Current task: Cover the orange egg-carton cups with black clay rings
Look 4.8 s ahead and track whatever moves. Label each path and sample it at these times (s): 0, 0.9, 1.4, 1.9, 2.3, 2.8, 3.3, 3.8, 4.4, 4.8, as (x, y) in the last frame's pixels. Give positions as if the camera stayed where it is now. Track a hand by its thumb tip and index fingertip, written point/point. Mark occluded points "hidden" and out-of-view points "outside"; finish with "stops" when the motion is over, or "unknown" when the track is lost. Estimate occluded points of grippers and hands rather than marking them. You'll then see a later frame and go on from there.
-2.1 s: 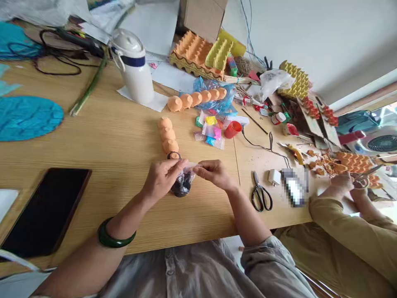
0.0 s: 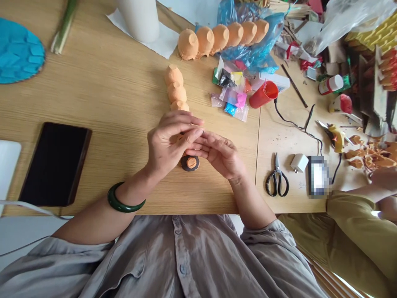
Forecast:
left hand: (200, 127)/(203, 130) (208, 136)/(212, 134) (207, 136)/(208, 129) (202, 134)/(212, 132) (205, 137)/(210, 126) (201, 130)/(201, 129) (175, 111)/(174, 109) (163, 115)/(165, 108) (159, 116)/(163, 109) (175, 119)/(172, 116)
right hand: (206, 131)/(196, 134) (207, 135)/(202, 148) (209, 134)/(202, 147) (208, 133)/(202, 143) (210, 134)/(204, 145) (207, 133)/(202, 142) (208, 129)/(204, 134) (205, 129)/(202, 133) (204, 129)/(203, 134) (198, 134)/(195, 142)

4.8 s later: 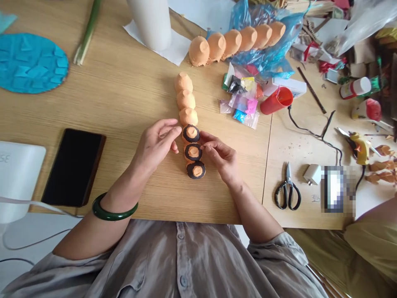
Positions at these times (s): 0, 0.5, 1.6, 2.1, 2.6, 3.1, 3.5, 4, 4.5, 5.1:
orange egg-carton strip with black clay rings: (190, 126) (198, 126) (201, 130) (210, 135) (198, 132) (203, 142) (202, 142) (200, 137) (199, 135) (203, 142)
left hand: (183, 127)/(180, 123) (199, 132)/(191, 123) (203, 137)/(195, 131) (205, 134)/(201, 137) (208, 140)/(200, 136) (219, 156)/(207, 152) (219, 156)/(208, 151) (216, 147)/(205, 145) (215, 144)/(202, 146) (214, 157)/(211, 151)
right hand: (205, 144)/(202, 150) (215, 143)/(211, 146) (211, 140)/(209, 141) (214, 139)/(213, 145) (216, 142)/(214, 143) (218, 147)/(215, 149) (216, 145)/(213, 148) (220, 146)/(213, 141) (225, 147)/(212, 140) (214, 149)/(215, 156)

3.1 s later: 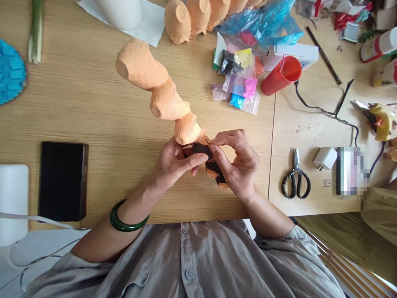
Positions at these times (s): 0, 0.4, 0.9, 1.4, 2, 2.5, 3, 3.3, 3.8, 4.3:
orange egg-carton strip with black clay rings: (193, 141) (193, 141) (189, 135) (188, 134) (193, 142) (196, 145) (202, 149) (198, 144) (197, 142) (194, 141)
left hand: (213, 155)/(202, 150) (213, 156)/(202, 149) (208, 146)/(198, 143) (206, 143)/(194, 145) (208, 158)/(205, 149) (209, 161)/(200, 161) (216, 165)/(206, 166) (209, 159)/(204, 158) (209, 155)/(206, 157) (207, 151)/(206, 154)
right hand: (211, 145)/(209, 147) (210, 143)/(207, 146) (214, 142)/(205, 138) (220, 144)/(203, 137) (204, 151)/(210, 155) (205, 153)/(207, 154) (203, 153)/(214, 159) (206, 151)/(208, 155) (206, 148)/(207, 155) (203, 152)/(207, 154)

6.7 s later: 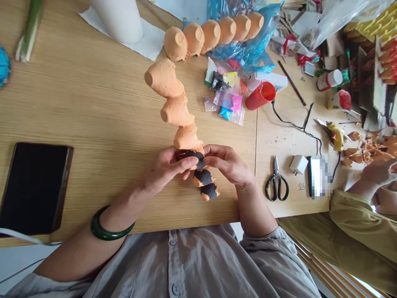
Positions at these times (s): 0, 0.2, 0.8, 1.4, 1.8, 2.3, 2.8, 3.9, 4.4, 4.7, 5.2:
orange egg-carton strip with black clay rings: (191, 148) (187, 150) (185, 150) (193, 147) (196, 150) (198, 152) (199, 153) (192, 150) (192, 153) (194, 155) (186, 146)
left hand: (201, 159)/(197, 160) (199, 156)/(200, 149) (192, 154)/(187, 164) (195, 154)/(195, 156) (199, 157)/(197, 160) (200, 158)/(198, 160) (200, 161)/(198, 164) (195, 153)/(188, 158) (197, 157)/(192, 159) (199, 158)/(193, 162) (191, 148)/(180, 158)
right hand: (199, 160)/(199, 161) (194, 163)/(193, 165) (189, 168)/(193, 165) (198, 155)/(202, 157) (201, 155)/(207, 157) (204, 149)/(201, 158) (198, 156)/(196, 158) (200, 150)/(193, 155) (192, 158)/(194, 160) (192, 157)/(194, 159) (190, 167)/(193, 163)

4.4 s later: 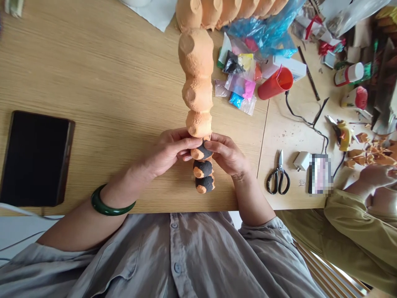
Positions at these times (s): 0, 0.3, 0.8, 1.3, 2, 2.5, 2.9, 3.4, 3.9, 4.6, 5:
orange egg-carton strip with black clay rings: (200, 137) (202, 140) (196, 129) (193, 125) (190, 121) (193, 125) (191, 124) (192, 121) (196, 124) (194, 128) (194, 128)
left hand: (206, 142)/(200, 144) (209, 143)/(200, 148) (201, 132)/(187, 142) (198, 126)/(184, 135) (195, 121)/(181, 131) (197, 124)/(183, 134) (194, 120)/(183, 132) (199, 126)/(195, 130) (163, 88)/(182, 108) (197, 123)/(197, 120) (204, 133)/(197, 142)
right hand: (201, 143)/(201, 146) (200, 142)/(202, 145) (199, 152)/(200, 149) (203, 145)/(193, 136) (204, 138)/(198, 132) (200, 145)/(197, 143) (202, 145)/(194, 141) (195, 145)/(199, 114) (196, 134)/(201, 122) (192, 133)/(186, 133) (196, 135)/(191, 133)

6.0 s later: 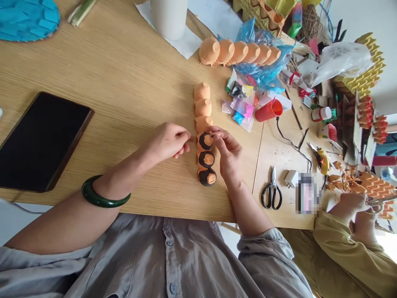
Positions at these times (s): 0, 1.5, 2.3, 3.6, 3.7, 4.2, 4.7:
orange egg-carton strip with black clay rings: (205, 132) (214, 135) (208, 128) (204, 130) stops
left hand: (195, 136)/(194, 143) (225, 145)/(216, 155) (218, 135)/(205, 148) (207, 134)/(200, 146) (212, 138)/(205, 145) (213, 144)/(206, 145) (211, 133)/(205, 140)
right hand: (213, 134)/(209, 137) (221, 140)/(218, 140) (217, 149)/(211, 135) (207, 144)/(209, 137) (209, 143)/(210, 136) (212, 139)/(211, 134) (210, 142)/(212, 135)

